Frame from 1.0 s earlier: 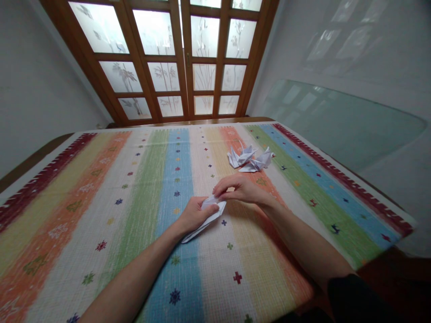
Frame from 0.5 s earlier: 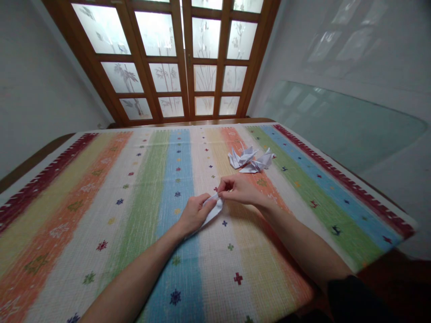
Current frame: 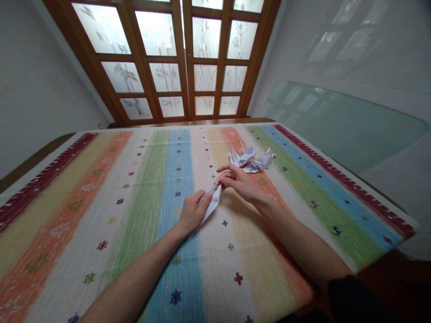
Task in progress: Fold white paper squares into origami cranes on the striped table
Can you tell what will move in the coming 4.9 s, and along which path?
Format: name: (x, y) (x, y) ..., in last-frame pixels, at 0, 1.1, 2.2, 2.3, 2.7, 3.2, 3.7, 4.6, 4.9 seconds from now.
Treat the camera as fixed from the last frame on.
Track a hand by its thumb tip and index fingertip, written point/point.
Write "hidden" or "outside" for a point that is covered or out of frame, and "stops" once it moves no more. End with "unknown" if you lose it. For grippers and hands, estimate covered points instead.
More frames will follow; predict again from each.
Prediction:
white paper origami crane: (212, 201) (210, 200) (209, 194) (209, 195) (209, 192) (209, 196) (207, 198) (204, 192) (206, 186)
left hand: (211, 195)/(207, 207) (209, 196)/(207, 204) (206, 198)/(206, 189) (207, 199)/(205, 190) (208, 195)/(204, 197) (207, 192)/(203, 196) (203, 191)/(201, 192) (201, 190)/(195, 179) (204, 194)/(206, 195)
right hand: (218, 181)/(218, 175) (211, 185)/(214, 195) (213, 195)/(212, 188) (211, 197)/(211, 190) (209, 194)/(213, 195) (210, 192)/(216, 186) (207, 196)/(212, 189) (208, 198)/(206, 195) (209, 193)/(212, 196)

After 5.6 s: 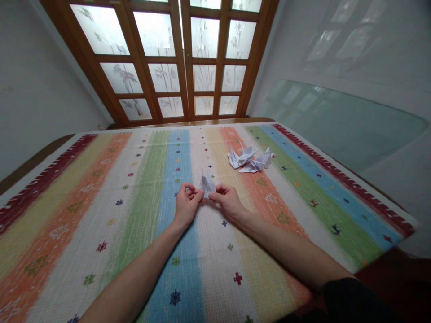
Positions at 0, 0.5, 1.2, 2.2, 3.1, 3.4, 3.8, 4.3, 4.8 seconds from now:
white paper origami crane: (207, 186) (208, 188) (207, 187) (202, 189) (204, 194) (207, 196) (211, 193) (211, 198) (208, 196)
left hand: (204, 192)/(196, 189) (213, 200)/(206, 193) (208, 198)/(207, 198) (206, 195)/(202, 194) (192, 185)/(196, 191) (194, 189)/(201, 197) (204, 196)/(208, 203) (203, 193)/(202, 199) (201, 188)/(198, 193)
right hand: (207, 196)/(212, 194) (204, 205)/(208, 200) (205, 199)/(211, 195) (206, 200)/(209, 187) (208, 197)/(205, 190) (210, 191)/(210, 184) (213, 187)/(216, 183) (211, 189)/(212, 191) (210, 191)/(213, 194)

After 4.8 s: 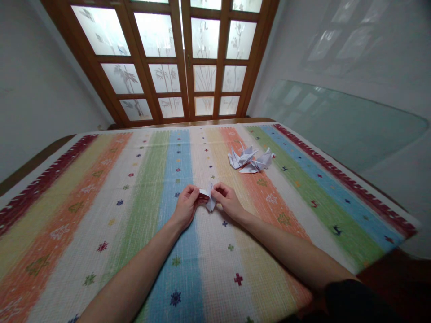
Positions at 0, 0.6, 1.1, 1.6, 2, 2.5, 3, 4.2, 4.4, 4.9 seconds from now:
left hand: (201, 188)/(198, 193) (211, 199)/(206, 200) (205, 194)/(196, 193) (206, 193)/(205, 199) (198, 190)/(203, 202) (206, 198)/(204, 211) (196, 191)/(198, 197) (206, 195)/(200, 191) (204, 194)/(198, 192) (206, 193)/(201, 202)
right hand: (210, 191)/(213, 194) (211, 191)/(214, 192) (209, 195)/(214, 188) (207, 199)/(210, 196) (207, 202)/(209, 200) (209, 200)/(207, 197) (226, 181)/(224, 185) (208, 199)/(214, 187) (208, 197)/(210, 190) (215, 196)/(212, 195)

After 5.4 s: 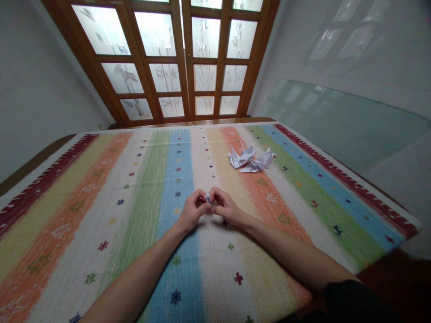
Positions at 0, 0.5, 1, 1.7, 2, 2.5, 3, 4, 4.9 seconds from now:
white paper origami crane: (208, 198) (209, 200) (211, 201) (205, 189) (205, 185) (207, 182) (207, 180) (195, 189) (207, 202)
left hand: (212, 204)/(206, 204) (211, 202)/(207, 207) (215, 207)/(209, 208) (196, 195)/(192, 197) (191, 188)/(183, 189) (189, 186)/(181, 186) (186, 183)/(179, 183) (194, 186)/(194, 186) (208, 197)/(209, 200)
right hand: (208, 210)/(212, 204) (210, 204)/(214, 206) (211, 199)/(215, 205) (217, 191)/(221, 191) (222, 181)/(227, 181) (226, 179)/(232, 175) (226, 180)/(232, 176) (208, 198)/(211, 197) (213, 196)/(206, 196)

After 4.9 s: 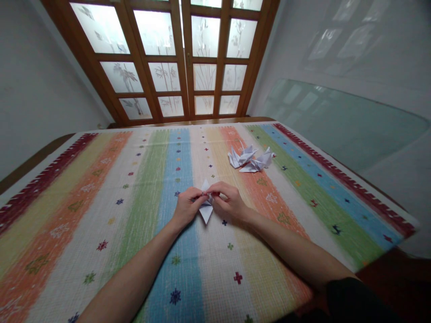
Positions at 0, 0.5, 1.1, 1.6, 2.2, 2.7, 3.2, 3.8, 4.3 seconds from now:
white paper origami crane: (206, 202) (206, 202) (207, 203) (206, 199) (209, 197) (246, 167) stops
left hand: (208, 196)/(209, 199) (209, 197)/(210, 200) (209, 197)/(209, 200) (208, 196)/(207, 197) (210, 200)/(205, 190) (203, 193)/(198, 183) (158, 176)/(157, 173) (201, 242)/(199, 206) (200, 241)/(198, 204)
right hand: (213, 196)/(205, 195) (212, 197)/(208, 200) (212, 197)/(212, 201) (213, 193)/(213, 189) (214, 189)/(214, 191) (260, 161)/(263, 157) (275, 157)/(277, 157) (231, 246)/(216, 208) (230, 241)/(216, 207)

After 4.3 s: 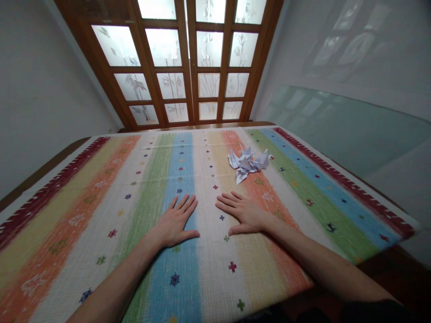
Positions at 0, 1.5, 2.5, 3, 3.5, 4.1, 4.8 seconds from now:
white paper origami crane: (244, 168) (242, 165) (211, 192) (216, 193) (215, 205) (209, 196) (213, 198)
left hand: (200, 235)/(199, 202) (203, 209)/(204, 198) (207, 194)/(206, 189) (212, 202)/(211, 195) (205, 207)/(207, 208) (209, 204)/(205, 186) (211, 208)/(207, 194)
right hand: (228, 237)/(215, 205) (241, 170)/(239, 171) (207, 204)/(210, 195) (211, 203)/(208, 194) (211, 207)/(218, 209) (213, 199)/(213, 202) (218, 195)/(220, 196)

